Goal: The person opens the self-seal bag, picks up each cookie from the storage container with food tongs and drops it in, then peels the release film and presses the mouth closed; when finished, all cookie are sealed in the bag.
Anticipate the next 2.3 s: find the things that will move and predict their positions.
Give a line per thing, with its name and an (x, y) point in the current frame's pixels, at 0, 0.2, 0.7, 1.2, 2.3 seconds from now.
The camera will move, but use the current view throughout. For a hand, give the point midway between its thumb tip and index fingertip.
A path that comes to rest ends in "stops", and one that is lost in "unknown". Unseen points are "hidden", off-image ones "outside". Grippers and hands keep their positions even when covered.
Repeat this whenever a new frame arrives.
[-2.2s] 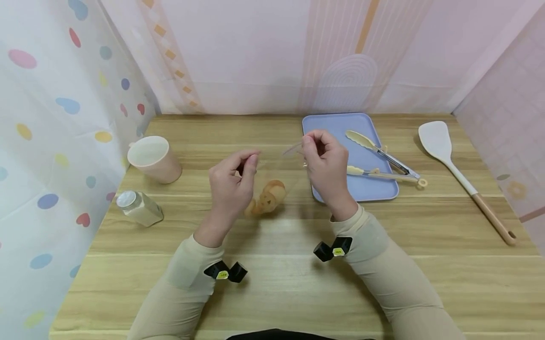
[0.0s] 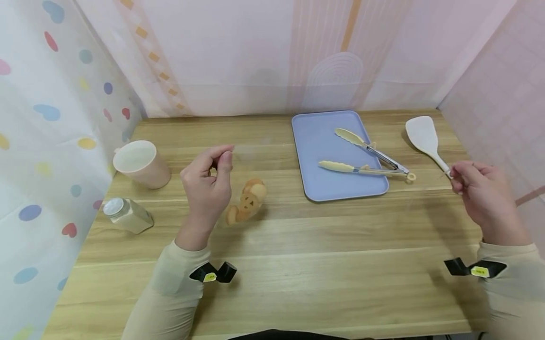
thin clear release film strip: hidden (443, 193) (435, 207) (419, 215) (420, 203)
left hand: (218, 149) (219, 150) (220, 150) (222, 150) (232, 155)
right hand: (435, 165) (441, 176) (434, 186) (408, 187) (327, 177)

